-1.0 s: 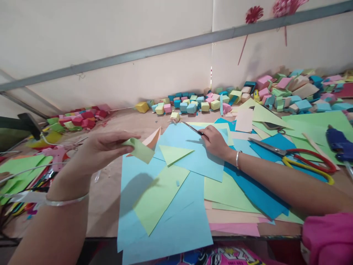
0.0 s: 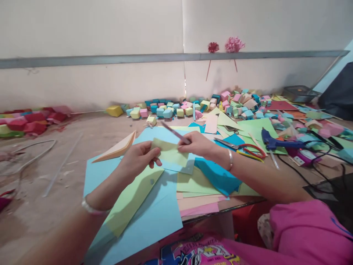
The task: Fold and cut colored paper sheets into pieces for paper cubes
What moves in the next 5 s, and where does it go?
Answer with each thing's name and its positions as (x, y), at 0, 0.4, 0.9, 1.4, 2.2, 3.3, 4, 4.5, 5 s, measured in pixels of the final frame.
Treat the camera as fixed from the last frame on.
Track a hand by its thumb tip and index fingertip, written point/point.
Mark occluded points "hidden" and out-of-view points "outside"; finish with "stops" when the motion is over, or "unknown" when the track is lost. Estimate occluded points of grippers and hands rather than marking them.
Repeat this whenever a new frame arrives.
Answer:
small knife: (176, 133) (222, 115) (220, 125) (215, 130) hidden (205, 138) stops
small green paper offcut: (173, 155) (214, 121) (212, 128) stops
folded green paper triangle: (151, 156) (156, 156) (152, 156) (91, 183) stops
notched light blue paper sheet: (163, 140) (163, 140) (163, 140) (163, 140) (163, 140) (148, 188) (152, 194) (148, 190) (144, 192)
left hand: (164, 150)/(158, 156) (156, 160)/(154, 149) (146, 152)/(152, 155) (90, 204)/(107, 196) (135, 233)/(140, 212) (138, 227)/(147, 221) (133, 211)/(132, 205) (136, 216)/(138, 217) (134, 223)/(139, 219)
right hand: (178, 151)/(178, 151) (220, 124)/(220, 126) (219, 126)/(217, 126) (218, 135)/(219, 131) (196, 136)/(194, 139) (216, 200)/(207, 197) (202, 183)/(208, 188) (200, 182)/(197, 176) (197, 186)/(190, 176)

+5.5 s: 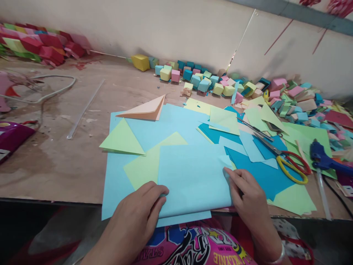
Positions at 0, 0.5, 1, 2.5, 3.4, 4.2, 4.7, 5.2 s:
notched light blue paper sheet: (195, 177) (202, 157) (199, 67) (205, 157) (205, 161) (207, 156) (204, 166) (198, 170)
long green paper rectangle: (150, 162) (150, 162) (150, 162) (150, 162) (150, 162) (161, 172) (153, 111) (200, 132)
left hand: (163, 196)/(167, 197) (165, 160)/(166, 161) unknown
right hand: (231, 180)/(223, 168) (242, 165)/(231, 156) (288, 96)/(271, 99) (230, 147)/(232, 147) (233, 151)/(235, 153) (233, 153)/(234, 154) (231, 154)/(233, 157) (230, 155)/(232, 159)

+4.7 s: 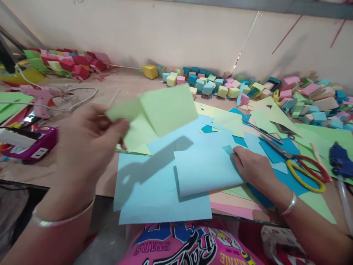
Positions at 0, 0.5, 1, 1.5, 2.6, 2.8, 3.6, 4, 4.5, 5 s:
notched light blue paper sheet: (208, 168) (203, 171) (203, 176) (204, 177) (204, 175) (202, 170) (207, 159) (205, 161) (204, 159) (207, 159)
long green paper rectangle: (154, 116) (202, 134) (198, 136) (194, 134) (187, 119) stops
left hand: (127, 120)/(122, 121) (185, 141)/(184, 132) (178, 138)/(180, 124) (173, 135)/(174, 123) (180, 134)/(175, 143) (183, 150)/(184, 148) (187, 156)/(186, 141) (183, 152)/(182, 144) (181, 151)/(182, 142) (183, 150)/(181, 154)

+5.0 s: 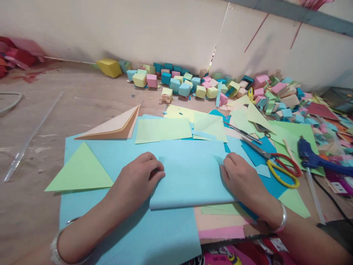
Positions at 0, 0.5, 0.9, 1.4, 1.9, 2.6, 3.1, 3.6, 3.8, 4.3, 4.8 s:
notched light blue paper sheet: (192, 177) (193, 176) (193, 177) (193, 176) (194, 174) (199, 173) (203, 172) (203, 174) (203, 174) (205, 172) (201, 173)
left hand: (162, 172)/(161, 176) (161, 173)/(160, 173) (160, 173)/(161, 173) (160, 171)/(162, 172) (166, 172)/(173, 171) (172, 186)/(183, 166) (174, 187)/(190, 163) (190, 179)/(187, 165) (189, 184)/(188, 164) (189, 188)/(189, 161) (190, 189)/(189, 161)
right hand: (222, 164)/(227, 173) (223, 165)/(228, 175) (223, 165)/(228, 174) (223, 166)/(228, 176) (229, 166)/(235, 174) (229, 164)/(231, 166) (227, 163)/(225, 164) (204, 158)/(215, 154) (205, 166)/(220, 162) (226, 195)/(243, 192) (214, 177)/(212, 181)

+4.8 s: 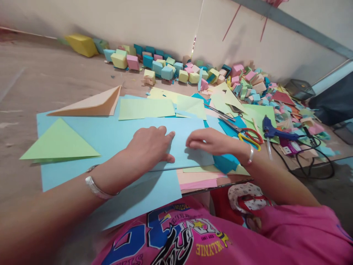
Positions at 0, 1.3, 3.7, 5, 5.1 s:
notched light blue paper sheet: (181, 146) (176, 147) (171, 155) (164, 151) (178, 125)
left hand: (171, 159)/(171, 137) (170, 159)/(170, 137) (152, 236)/(154, 201) (145, 207)/(138, 175) (141, 206)/(140, 181)
right hand: (190, 143)/(189, 148) (183, 130)/(184, 131) (180, 136)/(180, 139) (194, 156)/(188, 159) (204, 109)/(200, 115)

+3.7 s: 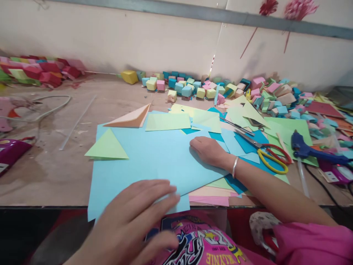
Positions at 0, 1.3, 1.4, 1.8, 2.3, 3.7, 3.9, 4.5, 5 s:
notched light blue paper sheet: (185, 163) (178, 159) (190, 138) (152, 92) (165, 136) (167, 145) (168, 149) stops
left hand: (160, 237)/(165, 204) (158, 209)/(155, 178) (155, 207)/(156, 184) (154, 196)/(157, 182) (143, 154)/(145, 153) (141, 177)/(150, 172) (145, 179)/(149, 187) (147, 174)/(146, 187) (147, 175)/(146, 189)
right hand: (195, 147)/(194, 149) (203, 167)/(198, 169) (212, 125)/(209, 130) (181, 113)/(178, 107) (190, 142)/(187, 144) (184, 148)/(191, 154) (183, 150)/(187, 155) (182, 150)/(190, 155) (182, 152)/(192, 156)

